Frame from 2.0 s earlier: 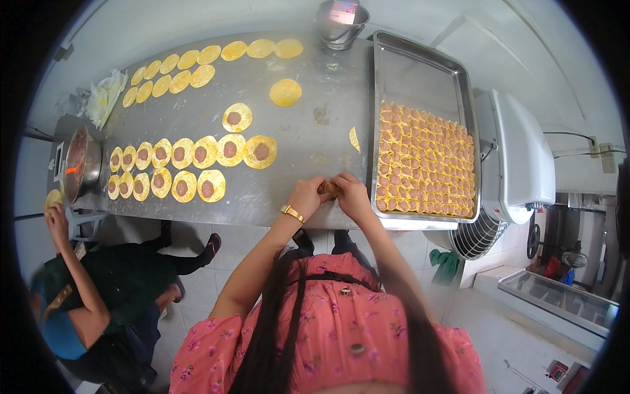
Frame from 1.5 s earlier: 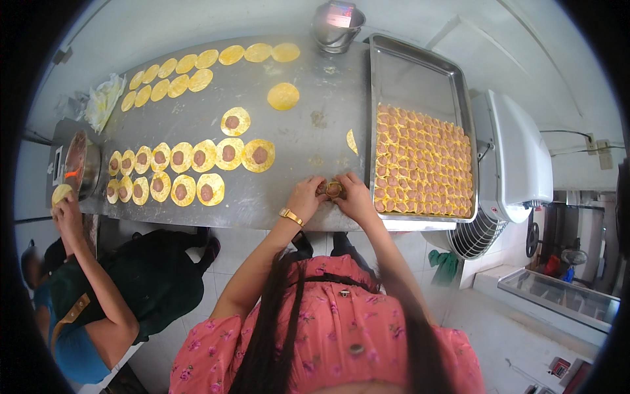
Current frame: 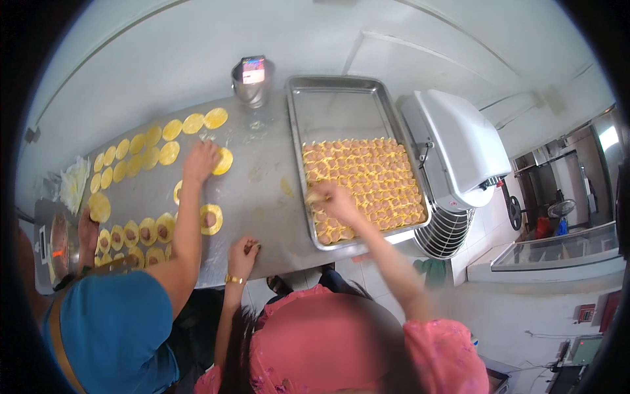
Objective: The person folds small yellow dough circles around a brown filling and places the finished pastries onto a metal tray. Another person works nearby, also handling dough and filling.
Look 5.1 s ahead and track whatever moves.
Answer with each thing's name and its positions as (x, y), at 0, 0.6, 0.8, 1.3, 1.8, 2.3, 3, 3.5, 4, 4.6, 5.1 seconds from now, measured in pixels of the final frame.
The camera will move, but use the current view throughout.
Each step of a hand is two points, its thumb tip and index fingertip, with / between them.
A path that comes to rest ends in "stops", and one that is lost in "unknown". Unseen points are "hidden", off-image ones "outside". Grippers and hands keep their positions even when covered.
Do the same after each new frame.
yellow dough wrapper with brown filling: (314, 197) (392, 131) (386, 137) (389, 140) (390, 137) (390, 137) (388, 141) (389, 141) (389, 141) (389, 141) hidden
left hand: (255, 246)/(255, 241) (306, 204)/(306, 194) (357, 162)/(360, 150) (334, 211)/(333, 196) (312, 240)/(307, 227) (303, 256)/(299, 243) (297, 261)/(292, 252) (290, 242)/(287, 231) (288, 245)/(284, 234) (293, 251)/(289, 240) (245, 242)/(241, 240)
right hand: (317, 204)/(313, 191) (393, 133)/(387, 129) (387, 138)/(383, 137) (389, 143)/(384, 140) (394, 140)/(383, 139) (397, 138)/(385, 140) (388, 140)/(379, 142) (385, 141)/(379, 140) (376, 133)/(370, 132) (383, 140)/(378, 141) (367, 129)/(358, 125)

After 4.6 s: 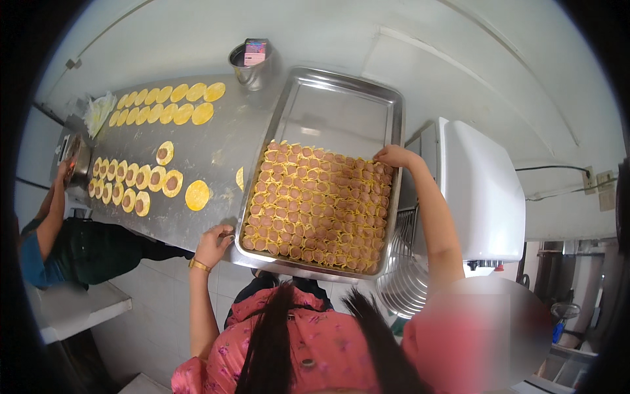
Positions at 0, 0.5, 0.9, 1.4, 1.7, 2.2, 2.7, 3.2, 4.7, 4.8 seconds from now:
yellow dough wrapper with brown filling: (164, 153) (164, 153) (164, 153) (167, 144) (167, 160) (199, 227) stops
left hand: (228, 240)/(229, 229) (193, 215)/(192, 211) (171, 155)/(162, 162) (167, 140)/(171, 139) (171, 155)/(178, 153) (206, 221)/(212, 218) (205, 223)/(209, 218) (206, 225)/(211, 221) (210, 237)/(209, 228) (208, 238)/(207, 227)
right hand: (379, 161)/(376, 161) (360, 144)/(354, 135) (269, 205)/(258, 193) (221, 235)/(216, 224) (203, 216)/(205, 206) (224, 228)/(223, 227) (223, 231)/(225, 229) (221, 233)/(225, 229) (222, 240)/(225, 230) (226, 242)/(228, 232)

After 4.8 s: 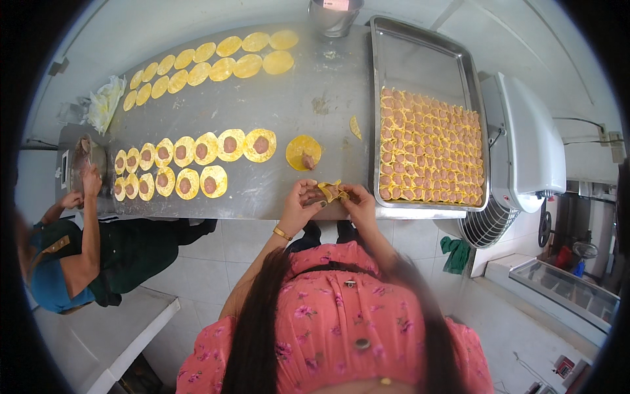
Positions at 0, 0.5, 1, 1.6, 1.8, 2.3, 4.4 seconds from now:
yellow dough wrapper with brown filling: (331, 192) (334, 196) (334, 192) (334, 191) (336, 191) (338, 189) (378, 87)
left hand: (321, 201)/(317, 188) (324, 202)/(323, 195) (334, 200)/(329, 191) (337, 198)/(330, 188) (337, 198)/(330, 189) (334, 195)/(330, 186) (280, 183)/(277, 178)
right hand: (340, 200)/(340, 188) (343, 200)/(340, 187) (347, 195)/(340, 185) (346, 194)/(340, 185) (346, 194)/(341, 184) (348, 191)/(340, 181) (383, 92)/(371, 87)

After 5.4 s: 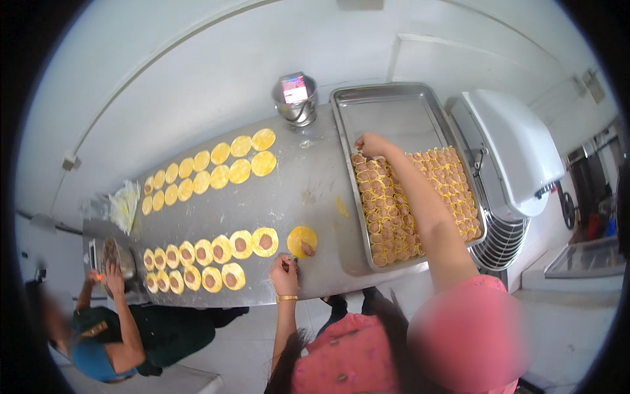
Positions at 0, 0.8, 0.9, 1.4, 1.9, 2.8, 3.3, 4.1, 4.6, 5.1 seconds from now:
yellow dough wrapper with brown filling: (302, 242) (302, 242) (302, 242) (300, 252) (301, 252) (304, 245) (316, 256) (315, 260) (312, 263) (312, 266)
left hand: (290, 262)/(289, 259) (294, 250)/(287, 245) (293, 247)/(284, 240) (302, 258)/(296, 246) (296, 260)/(295, 246) (306, 250)/(303, 244) (313, 258)/(310, 252) (317, 264)/(312, 255) stops
right hand: (364, 150)/(356, 147) (328, 246)/(327, 238) (329, 255)/(331, 248) (316, 252)/(316, 244) (319, 250)/(313, 243) (319, 248)/(316, 238) (329, 254)/(325, 245) (329, 256)/(320, 250) (329, 261)/(317, 254) (329, 259)/(316, 248)

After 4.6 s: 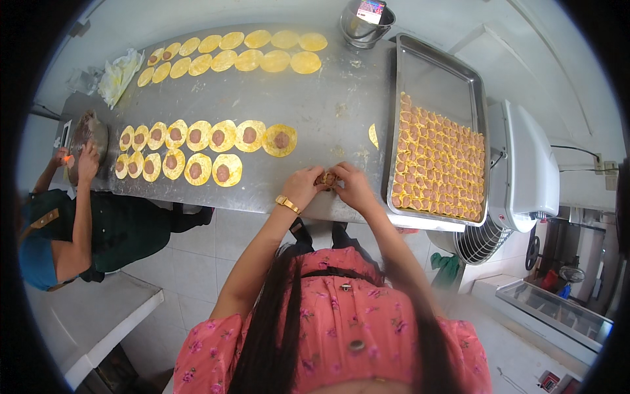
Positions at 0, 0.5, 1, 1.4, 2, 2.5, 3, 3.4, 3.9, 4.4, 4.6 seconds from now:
yellow dough wrapper with brown filling: (327, 179) (327, 182) (328, 178) (327, 176) (329, 176) (323, 174) (413, 97) (404, 99) (403, 102) stops
left hand: (324, 185)/(319, 175) (321, 186)/(319, 176) (323, 186)/(320, 177) (321, 181)/(317, 172) (321, 182)/(317, 172) (318, 182)/(315, 173) (256, 174)/(252, 173) (261, 168)/(254, 169) (262, 170)/(256, 170) (264, 169)/(258, 169) (264, 165)/(257, 165)
right hand: (339, 185)/(330, 173) (340, 182)/(332, 166) (336, 179)/(329, 168) (337, 176)/(333, 169) (332, 171)/(329, 165) (329, 175)/(322, 168) (414, 103)/(414, 91) (409, 104)/(400, 95) (413, 108)/(401, 103) (418, 110)/(400, 96) (413, 107)/(401, 96)

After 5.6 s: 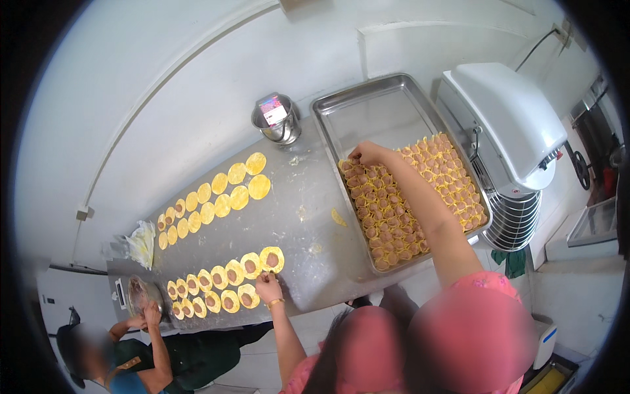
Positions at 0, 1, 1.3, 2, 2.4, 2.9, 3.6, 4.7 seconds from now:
yellow dough wrapper with brown filling: (272, 260) (314, 259) (314, 261) (323, 263) (324, 271) (329, 274) (328, 276) (331, 269)
left hand: (271, 273)/(269, 275) (308, 269)/(305, 257) (313, 267)/(310, 259) (318, 270)/(315, 266) (326, 274)/(319, 267) (333, 277)/(325, 271) (333, 279)/(327, 272) (336, 275)/(330, 270)
right hand: (360, 161)/(349, 158) (328, 251)/(323, 248) (329, 257)/(323, 252) (336, 259)/(331, 251) (339, 266)/(327, 259) (339, 267)/(330, 265) (338, 272)/(331, 268) (343, 265)/(332, 258)

